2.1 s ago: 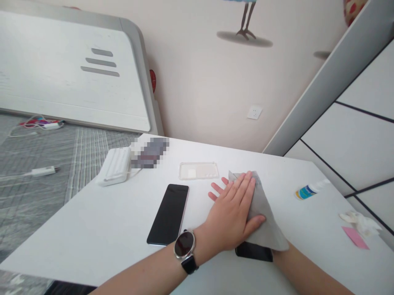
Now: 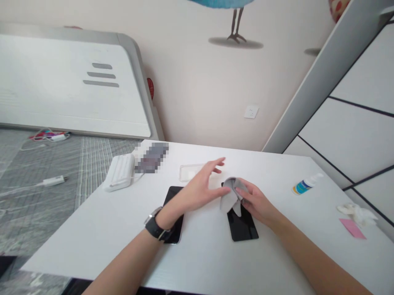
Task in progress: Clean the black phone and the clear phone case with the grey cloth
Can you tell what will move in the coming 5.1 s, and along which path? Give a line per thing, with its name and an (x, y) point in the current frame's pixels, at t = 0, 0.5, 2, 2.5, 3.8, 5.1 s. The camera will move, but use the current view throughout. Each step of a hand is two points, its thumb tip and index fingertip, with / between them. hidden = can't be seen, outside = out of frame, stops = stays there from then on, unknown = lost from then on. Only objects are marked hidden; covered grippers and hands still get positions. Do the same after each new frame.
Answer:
grey cloth: (233, 194) (247, 182) (183, 243) (188, 228) (178, 272) (200, 219)
clear phone case: (194, 172) (208, 164) (190, 240) (188, 242) (192, 240) (188, 245)
left hand: (223, 186)/(221, 162) (200, 176)/(191, 162) (188, 273)/(168, 236) (189, 272)/(166, 234) (192, 272)/(176, 240) (194, 272)/(176, 241)
right hand: (235, 187)/(228, 182) (249, 175)/(250, 176) (197, 246)/(186, 244) (197, 241)/(187, 241) (192, 275)/(180, 287) (196, 221)/(190, 223)

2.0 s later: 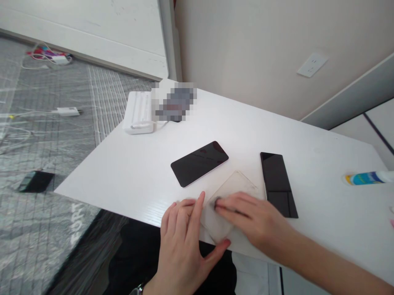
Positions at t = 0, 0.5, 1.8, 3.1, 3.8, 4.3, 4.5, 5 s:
grey cloth: (217, 203) (223, 190) (211, 227) (235, 184) (231, 183) (237, 177) (226, 200) (230, 187)
left hand: (220, 230)/(204, 194) (221, 229)/(202, 192) (223, 229)/(208, 199) (227, 231)/(208, 200) (224, 230)/(208, 199) (223, 229)/(209, 199) (221, 229)/(208, 199) (223, 230)/(211, 198)
right hand: (234, 211)/(220, 205) (233, 205)/(221, 202) (227, 234)/(214, 241) (230, 184)/(223, 186) (227, 187)/(223, 186) (238, 179)/(233, 181) (221, 205)/(217, 209) (228, 187)/(220, 179)

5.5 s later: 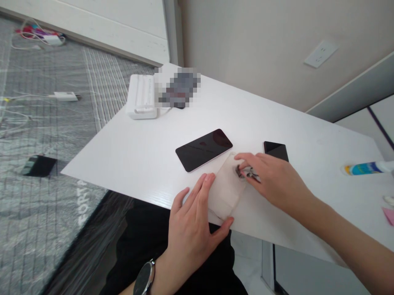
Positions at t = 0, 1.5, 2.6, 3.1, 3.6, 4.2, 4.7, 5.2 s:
grey cloth: (247, 172) (233, 173) (238, 180) (219, 204) (227, 171) (233, 162) (249, 157) (244, 179)
right hand: (244, 172)/(234, 162) (231, 172)/(224, 172) (249, 177)/(236, 184) (232, 206)/(221, 208) (236, 185)/(220, 179) (247, 173)/(230, 169) (257, 165)/(241, 166) (255, 184)/(240, 191)

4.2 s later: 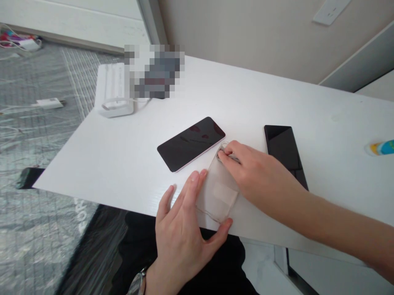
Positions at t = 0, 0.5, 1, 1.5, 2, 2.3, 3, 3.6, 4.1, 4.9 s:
grey cloth: (227, 155) (246, 148) (241, 175) (217, 204) (221, 165) (230, 191) (236, 181) (220, 202) (217, 188) (229, 194)
right hand: (244, 166)/(225, 164) (255, 156)/(238, 159) (255, 179)/(237, 188) (229, 208)/(217, 215) (230, 176)/(222, 179) (245, 190)/(230, 203) (253, 183)/(233, 195) (232, 204)/(218, 213) (225, 191)/(211, 193) (239, 193)/(229, 210)

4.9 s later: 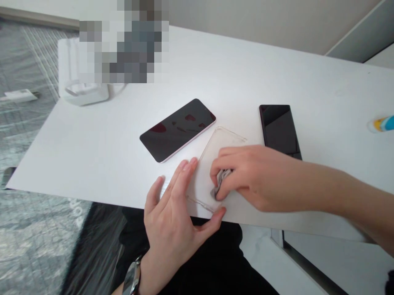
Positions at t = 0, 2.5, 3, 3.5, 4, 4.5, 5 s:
grey cloth: (220, 183) hidden (216, 134) (233, 123) (240, 145) (233, 158) (218, 186)

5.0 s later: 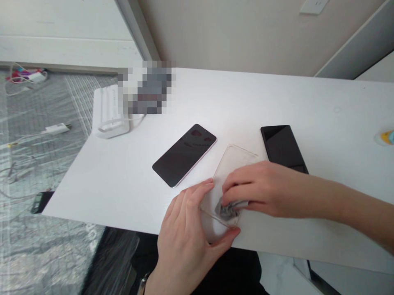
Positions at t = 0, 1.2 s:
grey cloth: (228, 209) (209, 206)
right hand: (237, 198)/(229, 206) (226, 196)/(224, 203)

